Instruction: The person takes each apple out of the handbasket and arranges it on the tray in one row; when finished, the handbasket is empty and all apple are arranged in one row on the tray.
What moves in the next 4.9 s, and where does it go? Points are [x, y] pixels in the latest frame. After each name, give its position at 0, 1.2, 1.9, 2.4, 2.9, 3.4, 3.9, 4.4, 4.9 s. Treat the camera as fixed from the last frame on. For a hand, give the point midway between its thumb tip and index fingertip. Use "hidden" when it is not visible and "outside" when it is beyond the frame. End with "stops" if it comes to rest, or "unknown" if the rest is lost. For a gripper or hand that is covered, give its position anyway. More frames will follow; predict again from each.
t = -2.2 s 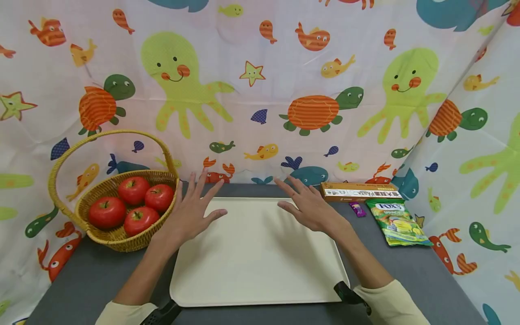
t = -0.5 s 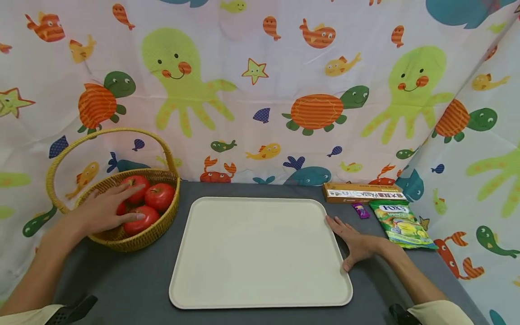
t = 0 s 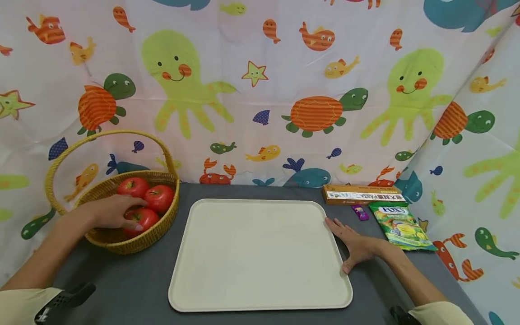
red apple: [141, 221] [142, 218] [140, 204] [180, 194] [239, 199] [278, 215] [304, 230] [315, 232] [322, 232]
left hand: [149, 217] [151, 217] [151, 199] [190, 189] [244, 197] [283, 214] [310, 225] [321, 228] [328, 229]

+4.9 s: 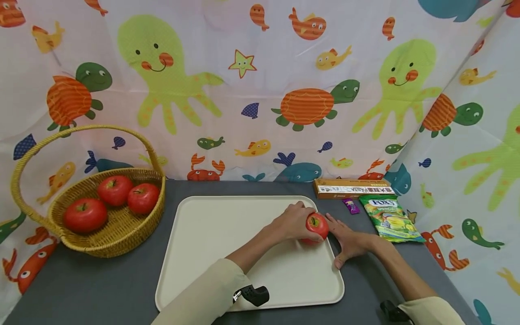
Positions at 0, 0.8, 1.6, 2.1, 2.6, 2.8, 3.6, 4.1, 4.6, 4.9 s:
red apple: [144, 199] [144, 199] [144, 199] [144, 199] [144, 199] [144, 199] [143, 197] [145, 197] [144, 193] [140, 186]
left hand: [319, 225] [304, 216] [236, 185] [191, 174] [163, 168] [156, 172] [155, 193] [156, 195] [156, 190] [152, 185]

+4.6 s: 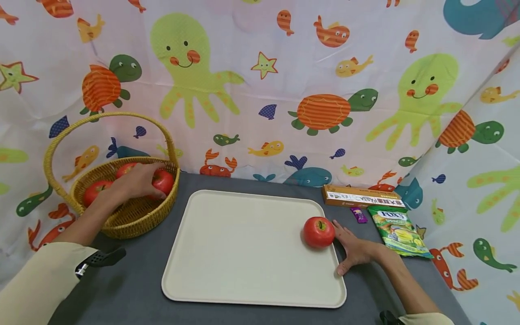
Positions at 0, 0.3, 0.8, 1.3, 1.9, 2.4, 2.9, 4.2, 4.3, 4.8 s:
red apple: [161, 182] [158, 175] [166, 166] [192, 170] [228, 186] [255, 204] [282, 226] [279, 230] stops
left hand: [171, 181] [168, 176] [176, 165] [198, 174] [235, 193] [262, 210] [288, 228] [235, 203] [221, 192] [161, 160]

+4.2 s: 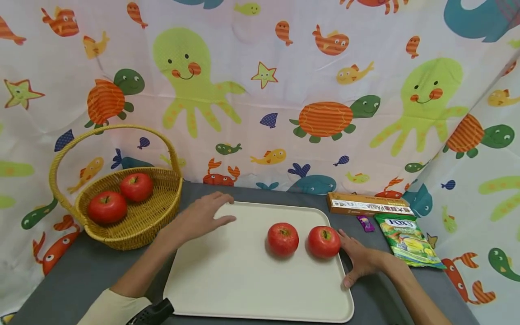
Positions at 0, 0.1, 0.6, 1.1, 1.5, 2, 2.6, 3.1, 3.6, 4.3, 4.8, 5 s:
red apple: [137, 187] [137, 187] [137, 187] [139, 187] [140, 187] [141, 186] [140, 188] [142, 189] [143, 189] [145, 175] [163, 182] [171, 187]
left hand: [237, 212] [222, 201] [163, 170] [147, 178] [145, 180] [142, 184] [143, 189] [146, 189] [149, 186] [155, 173] [172, 178] [180, 183]

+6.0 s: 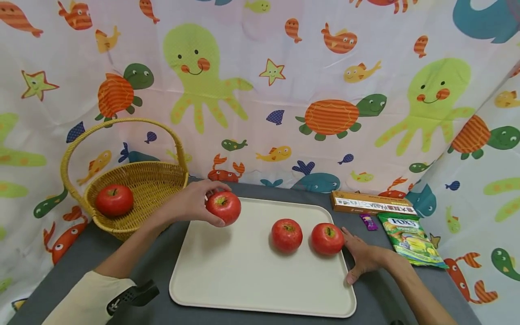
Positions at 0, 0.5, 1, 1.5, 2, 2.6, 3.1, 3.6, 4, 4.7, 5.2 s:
red apple: [223, 208] [239, 224] [243, 229] stops
red apple: [115, 200] [115, 200] [115, 200] [115, 200] [115, 200] [115, 200] [115, 200] [115, 197] [117, 197] [124, 187] [128, 180]
left hand: [228, 207] [244, 223] [248, 226] [249, 227] [239, 213] [201, 187] [159, 179] [133, 190] [133, 192] [137, 183] [138, 173]

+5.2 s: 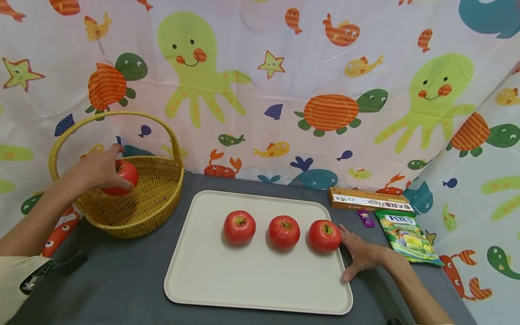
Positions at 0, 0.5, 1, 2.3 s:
red apple: [119, 177] [137, 182] [162, 194] [198, 223]
left hand: [132, 169] [148, 179] [172, 194] [208, 226]

